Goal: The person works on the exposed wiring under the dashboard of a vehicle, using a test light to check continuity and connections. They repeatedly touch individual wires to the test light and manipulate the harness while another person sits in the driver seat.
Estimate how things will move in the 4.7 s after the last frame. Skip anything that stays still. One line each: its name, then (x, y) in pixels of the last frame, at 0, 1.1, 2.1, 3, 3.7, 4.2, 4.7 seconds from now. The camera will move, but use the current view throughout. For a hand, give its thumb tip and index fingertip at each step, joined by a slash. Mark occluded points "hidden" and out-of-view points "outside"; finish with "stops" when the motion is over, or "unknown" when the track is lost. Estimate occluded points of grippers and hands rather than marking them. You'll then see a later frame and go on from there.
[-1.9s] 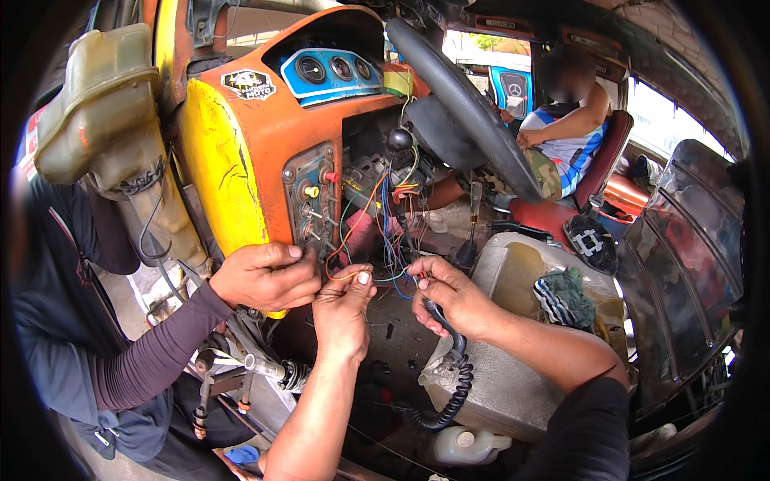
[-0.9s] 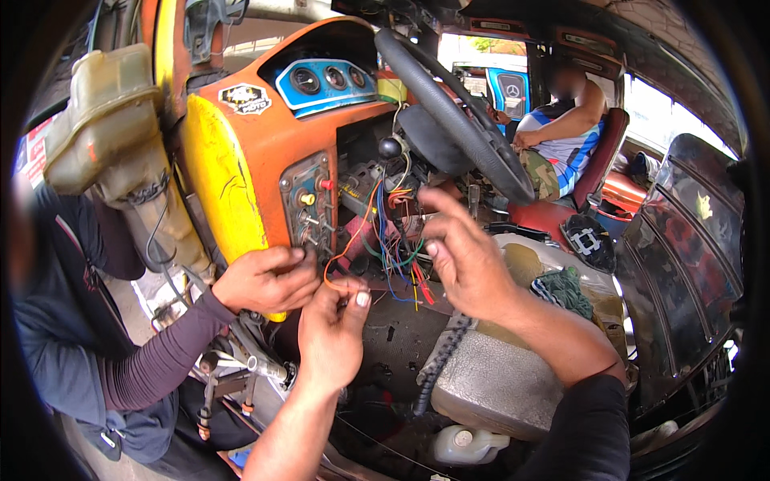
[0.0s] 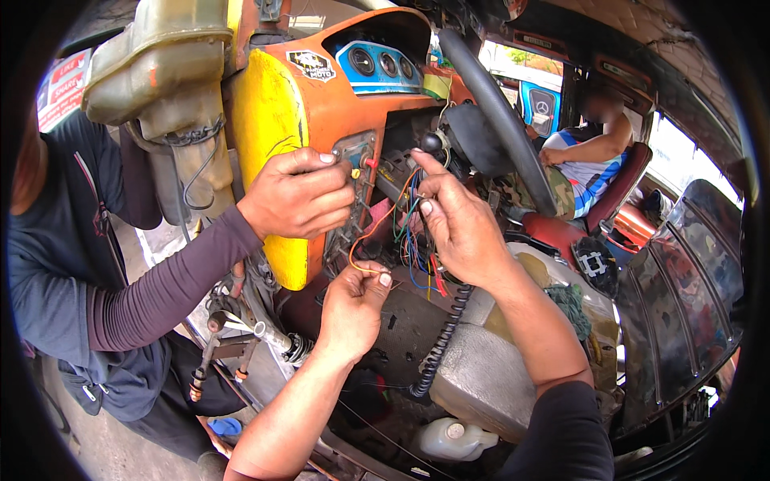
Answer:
black test light with coiled cord: (467, 290) (465, 281) (465, 277) (471, 351) (472, 357) stops
orange wire: (363, 237) (370, 246) (371, 249) hidden hidden (377, 269) (383, 257)
green wire: (410, 216) (424, 212) (436, 216) (421, 292) (415, 296) (413, 298) (408, 295)
left hand: (384, 276)/(385, 274) (387, 295)/(388, 295) (381, 303)/(381, 301) unknown
right hand: (428, 206)/(426, 193) (444, 194)/(441, 189) (458, 191)/(454, 187) (452, 294)/(448, 297) (443, 301)/(440, 306) stops

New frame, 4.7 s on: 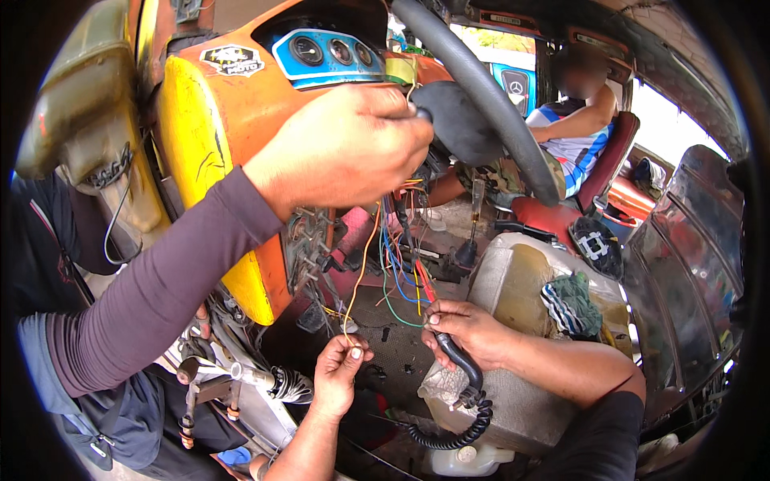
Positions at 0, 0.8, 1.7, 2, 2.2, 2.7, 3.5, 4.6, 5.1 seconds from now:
black test light with coiled cord: (475, 378) (475, 379) (475, 378) (475, 378) (475, 377) (473, 377) (454, 311) (490, 350) (479, 369)
green wire: (395, 314) (393, 313) (394, 314) (393, 314) (393, 314) (392, 313) (382, 234) (416, 294) (403, 308)
left hand: (356, 346)/(359, 345) (355, 346)/(356, 345) (355, 347)/(357, 345) (355, 347)/(356, 346) (355, 347)/(357, 345) (358, 349)/(360, 347) (360, 342)/(362, 341) (369, 331)/(370, 331) (372, 321)/(373, 323)
right hand: (429, 316)/(429, 325) (429, 317)/(428, 325) (429, 317)/(428, 326) (429, 317)/(429, 326) (429, 318)/(428, 326) (427, 317)/(425, 326) (415, 208)/(414, 196) (447, 269)/(438, 280) (440, 306)/(433, 314)

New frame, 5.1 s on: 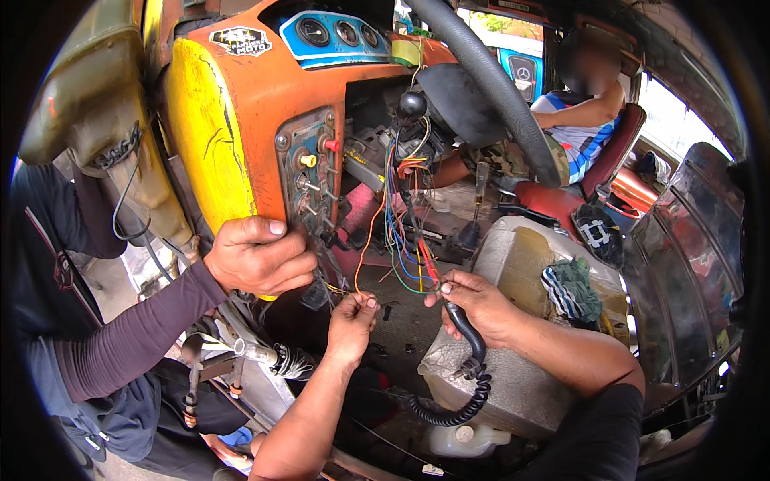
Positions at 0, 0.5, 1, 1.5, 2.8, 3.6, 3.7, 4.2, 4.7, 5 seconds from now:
orange wire: (365, 248) (363, 254) (361, 255) (364, 254) (393, 263) stops
left hand: (374, 299)/(375, 301) (374, 306)/(375, 308) (372, 307)/(374, 308) (373, 308)/(375, 309) (375, 321)/(377, 313) (384, 292)/(381, 281) (385, 286)/(378, 274) (383, 284)/(382, 281) (382, 291)/(382, 288) (381, 291)/(380, 288)

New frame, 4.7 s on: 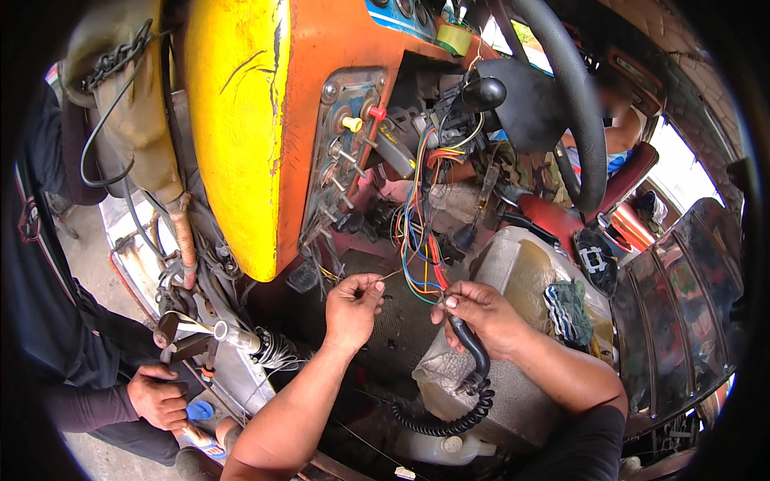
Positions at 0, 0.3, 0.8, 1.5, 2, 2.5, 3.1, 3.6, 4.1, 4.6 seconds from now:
green wire: (414, 292) (411, 290) (409, 296) (408, 299) stops
blue wire: (413, 279) (413, 279) (413, 279) (413, 279) (413, 279) (413, 279) (413, 279) (413, 279) (428, 245) (425, 246)
left hand: (380, 283)/(380, 280) (380, 284)/(378, 280) (381, 286)/(380, 281) (382, 285)/(387, 286) (387, 291)/(389, 290) (369, 291)/(364, 283) (350, 305)/(350, 303) (389, 309)/(387, 295) (433, 290)/(446, 269) (416, 291)/(419, 277)
right hand: (448, 298)/(443, 304) (447, 298)/(440, 305) (442, 303)/(435, 311) (434, 317)/(432, 326) (428, 321)/(426, 329) (425, 319)/(424, 328) (422, 317)/(420, 327) (422, 321)/(422, 331) stops

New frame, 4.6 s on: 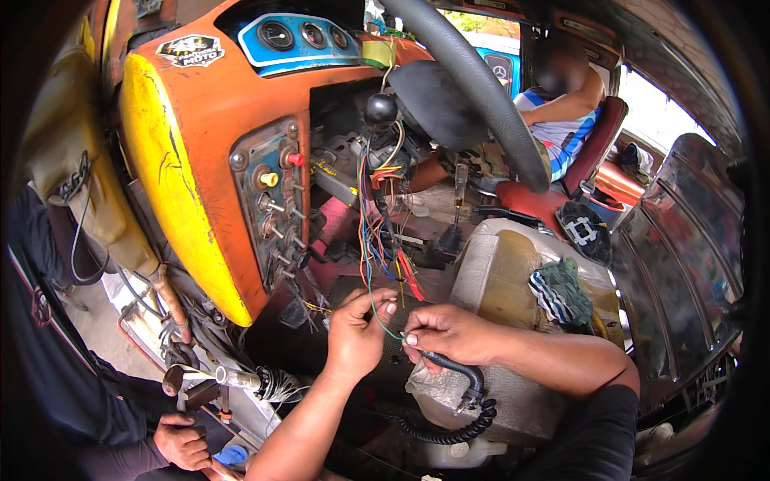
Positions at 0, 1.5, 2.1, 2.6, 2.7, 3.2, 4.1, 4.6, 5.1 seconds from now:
black test light with coiled cord: (475, 379) (442, 317) (462, 297) (432, 325) (428, 319) (441, 305) (430, 332) (455, 339) (401, 356)
orange wire: (369, 255) (369, 255) (369, 255) (369, 255) (369, 255) (369, 255) (369, 255) (369, 255) (363, 282)
green wire: (378, 319) (375, 213) (388, 193) (348, 243) (339, 236) (360, 209) (335, 254) (317, 238) (318, 237)
blue wire: (380, 267) (329, 281) (327, 281) (321, 281) (322, 282) (309, 278) hidden hidden hidden
left hand: (393, 308)/(393, 294) (335, 321)/(331, 318) (323, 322)/(318, 317) (312, 319)/(308, 316) (312, 319)/(307, 316) (315, 321)/(310, 316) (329, 301)/(330, 289) (311, 289)/(310, 279) (315, 292)/(315, 279)
right hand: (405, 339)/(408, 348) (419, 195)/(414, 201) (441, 177)/(433, 190) (392, 227)/(386, 226) (382, 218)/(377, 216) (398, 196)/(394, 201) (361, 244)/(353, 244) (368, 294)/(367, 308) (359, 303)/(358, 311)

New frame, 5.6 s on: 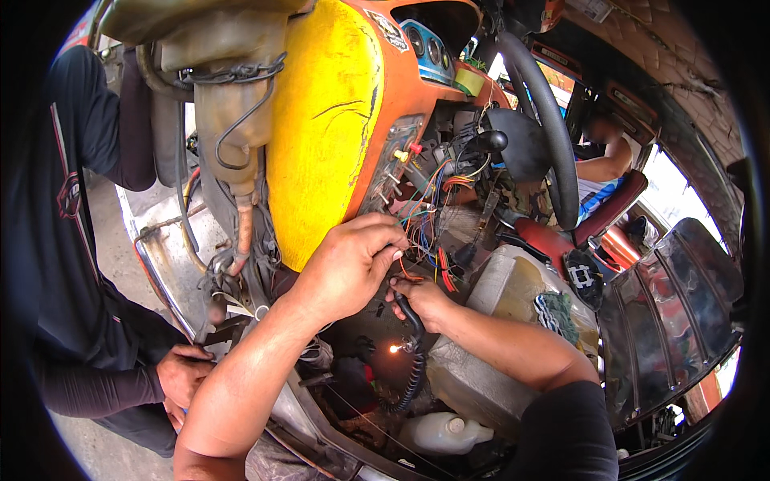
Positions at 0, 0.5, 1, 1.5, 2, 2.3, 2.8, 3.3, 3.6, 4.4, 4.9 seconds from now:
black test light with coiled cord: (417, 334) (412, 337) (404, 339) (406, 340) (407, 339) (407, 338) (408, 337) (409, 339) (409, 338) (441, 336) (466, 370)
orange wire: (402, 265) (403, 239) (408, 240) (408, 242) (410, 243) stops
green wire: (411, 214) (407, 215) (397, 210) (394, 211) (392, 212) (391, 213) (388, 214) (388, 215) (391, 215) (390, 226) (398, 230)
left hand: (394, 254)/(400, 244) (388, 253)/(393, 245) (376, 250)/(381, 242) (374, 251)/(381, 244) (375, 251)/(382, 244) (376, 251)/(380, 243) (373, 251)/(379, 244) (376, 251)/(382, 245) (376, 252)/(382, 245) (377, 263)/(380, 257) (388, 272)/(390, 267)
right hand: (392, 280)/(388, 285) (382, 283)/(379, 291) (374, 282)/(371, 294) (375, 283)/(371, 293) (375, 283)/(372, 293) (376, 282)/(373, 293) (375, 283)/(373, 294) (376, 283)/(374, 294) (376, 283)/(372, 293) (405, 286)/(405, 292) (406, 318)/(401, 327)

